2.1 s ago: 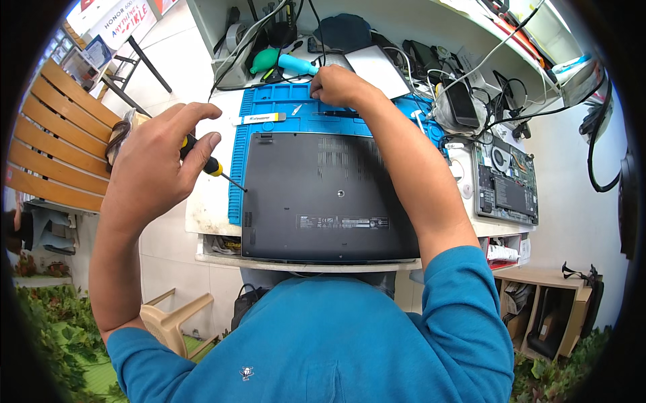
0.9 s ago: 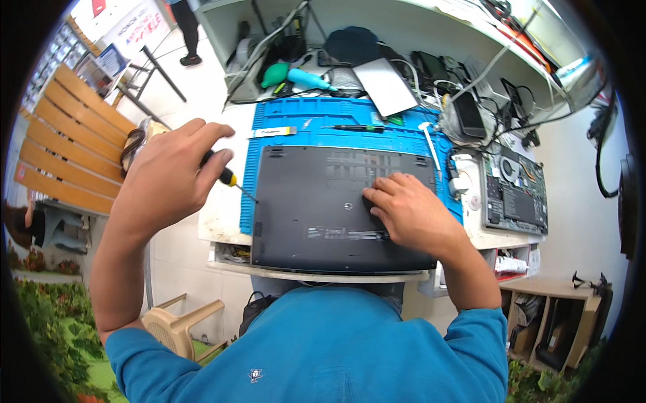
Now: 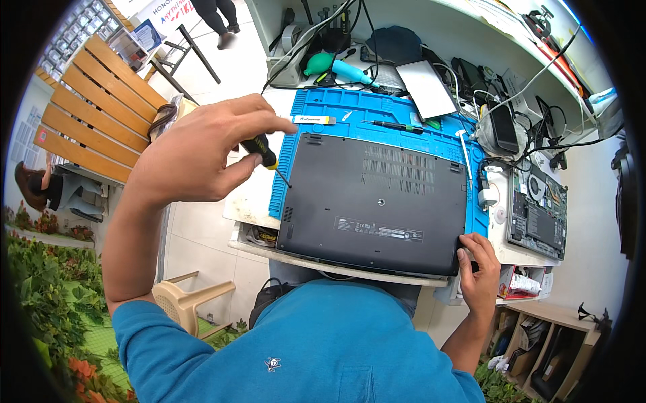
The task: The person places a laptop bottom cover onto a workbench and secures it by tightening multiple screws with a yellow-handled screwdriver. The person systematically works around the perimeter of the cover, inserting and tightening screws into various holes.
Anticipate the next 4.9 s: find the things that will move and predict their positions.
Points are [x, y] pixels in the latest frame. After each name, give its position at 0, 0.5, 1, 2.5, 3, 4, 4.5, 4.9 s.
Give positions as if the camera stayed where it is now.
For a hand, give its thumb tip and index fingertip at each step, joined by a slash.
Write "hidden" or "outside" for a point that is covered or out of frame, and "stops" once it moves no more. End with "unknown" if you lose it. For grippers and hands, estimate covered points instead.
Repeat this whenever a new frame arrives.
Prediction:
left hand: [281, 164]/[288, 133] [249, 138]/[271, 111] [276, 135]/[270, 114] [281, 172]/[291, 152] [265, 150]/[274, 139] [294, 163]/[284, 147] [288, 170]/[294, 154] [292, 162]/[291, 141]
right hand: [463, 253]/[465, 238] [464, 251]/[465, 238] [325, 220]/[321, 194] [292, 203]/[300, 170] [294, 203]/[301, 170] [286, 183]/[287, 174] [281, 187]/[274, 164] [275, 184]/[274, 156]

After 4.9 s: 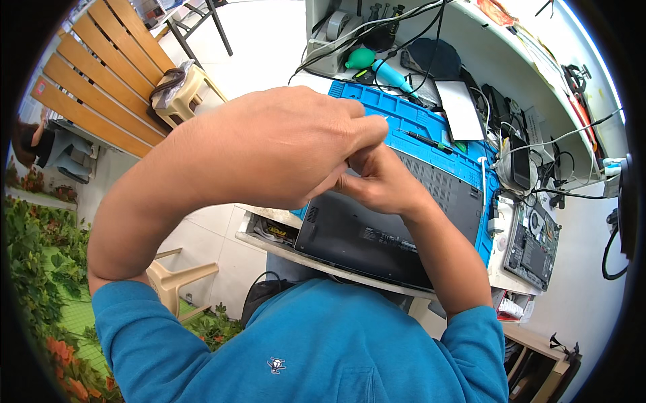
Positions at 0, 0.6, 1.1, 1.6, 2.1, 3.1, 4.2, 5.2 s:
yellow and black screwdriver: hidden hidden [316, 135] [325, 42] [336, 51] [240, 203] [247, 228] [291, 247]
small screw: hidden hidden hidden hidden [359, 89] [305, 244] [304, 254] hidden
left hand: [346, 166]/[350, 143] [332, 147]/[331, 121] [326, 160]/[340, 95] [344, 52]/outside [353, 58]/[330, 11] [266, 202]/[195, 133] [268, 225]/[212, 177] [269, 242]/[297, 219]
right hand: [313, 183]/[314, 152] [339, 185]/[327, 173] [346, 206]/[327, 177] [329, 231]/[328, 198] [356, 271]/[356, 237] [356, 270]/[359, 237] [360, 272]/[362, 241] [308, 243]/[302, 214]

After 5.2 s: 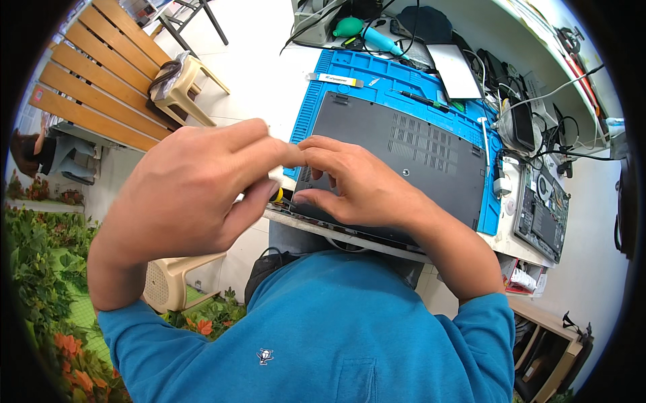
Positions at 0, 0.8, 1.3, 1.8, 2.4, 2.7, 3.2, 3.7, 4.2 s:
yellow and black screwdriver: [277, 193] [264, 190] [274, 189] [275, 192] [275, 192] [275, 192] [313, 6] [316, 14] [333, 23]
left hand: [255, 190]/[280, 162] [267, 194]/[298, 152] [281, 200]/[297, 164] [280, 199]/[298, 170] [281, 200]/[297, 172] [291, 220]/[307, 148] [327, 15]/outside [333, 18]/outside [347, 31]/outside
right hand: [301, 200]/[294, 171] [282, 210]/[282, 197] [275, 224]/[282, 204] [281, 222]/[286, 209] [282, 214]/[289, 203] [337, 226]/[331, 197] [460, 254]/[468, 243] stops

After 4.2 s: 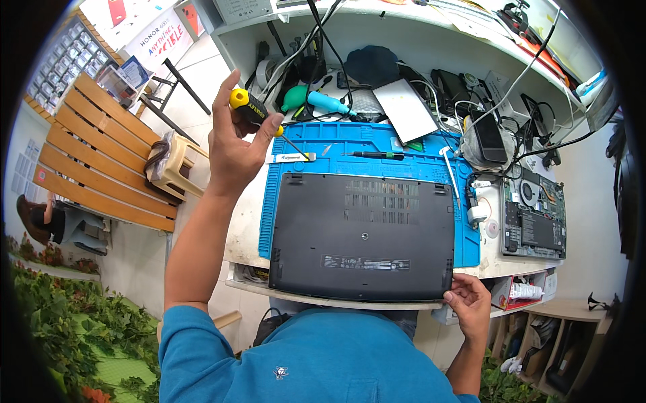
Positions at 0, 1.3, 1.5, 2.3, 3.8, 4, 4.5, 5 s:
yellow and black screwdriver: [261, 117] [301, 128] [307, 127] [318, 144] [312, 145] [316, 131] [261, 97] [264, 95]
small screw: [310, 160] [324, 177] [321, 178] hidden [323, 178] [323, 179] hidden hidden
left hand: [277, 119]/[238, 74] [320, 141]/[300, 85] [321, 141]/[317, 95] [342, 116]/[318, 111] [314, 133]/[330, 96] [336, 145]/[338, 97] [270, 99]/[245, 62] [273, 96]/[249, 59]
right hand: [446, 294]/[453, 275] [458, 281]/[460, 268] [421, 223]/[413, 210] [310, 171]/[319, 160] [408, 187]/[403, 183] [412, 192]/[408, 182] [414, 208]/[410, 184] [413, 209]/[410, 185]

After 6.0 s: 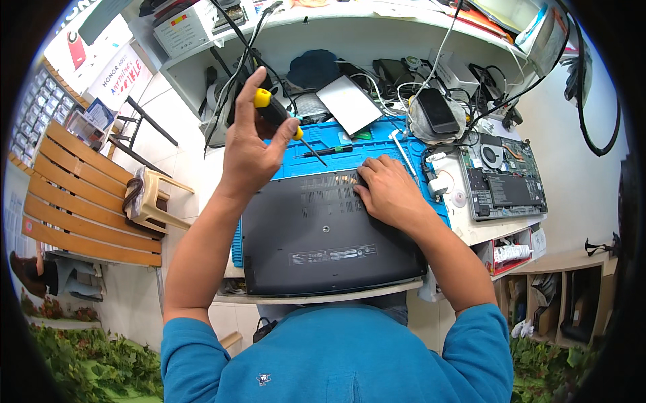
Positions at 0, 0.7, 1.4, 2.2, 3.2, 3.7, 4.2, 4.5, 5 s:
yellow and black screwdriver: [282, 118] [303, 126] [304, 125] [328, 137] [338, 141] [335, 140] [217, 106] [219, 119] [216, 115]
small screw: [326, 165] [336, 174] [336, 174] [337, 175] hidden hidden hidden hidden hidden
left hand: [296, 124]/[264, 72] [316, 136]/[291, 84] [318, 134]/[293, 82] [348, 123]/[337, 108] [355, 114]/[342, 109] [348, 130]/[359, 98] [226, 109]/[193, 73] [227, 123]/[200, 91] [225, 118]/[196, 87]
right hand: [359, 187]/[364, 177] [364, 190]/[370, 177] [363, 189]/[369, 176] [325, 165]/[331, 158] [322, 165]/[332, 157] [322, 166]/[332, 158] [346, 193]/[342, 175] [347, 194]/[343, 175] [360, 196]/[356, 179]

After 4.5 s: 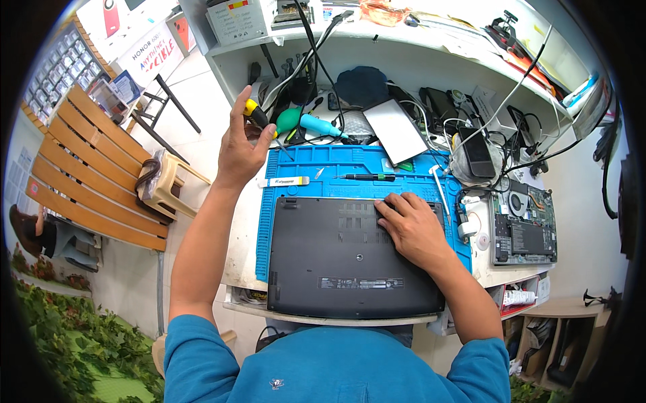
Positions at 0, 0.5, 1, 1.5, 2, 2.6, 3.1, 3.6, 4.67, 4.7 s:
yellow and black screwdriver: [263, 122] [262, 118] [319, 113] [370, 123] [260, 153] [415, 149] [396, 144] [392, 146] [403, 154] [406, 156]
small screw: hidden [292, 157] [359, 168] [405, 180] [316, 177] [440, 206] [422, 204] stops
left hand: [271, 128]/[248, 88] [270, 123]/[245, 84] [329, 124]/[300, 62] [379, 137]/[354, 64] [271, 163]/[220, 111] [420, 163]/[408, 94] [401, 152]/[387, 96] [397, 154]/[383, 100] [410, 166]/[404, 115] [411, 169]/[409, 118]
right hand: [382, 223]/[381, 204] [394, 227]/[394, 210] [420, 228]/[423, 211] [421, 231]/[427, 212] [427, 223]/[433, 213] [425, 225]/[440, 206] [419, 221]/[430, 206] [412, 219]/[419, 203] [416, 213]/[416, 199] [417, 211]/[417, 198]

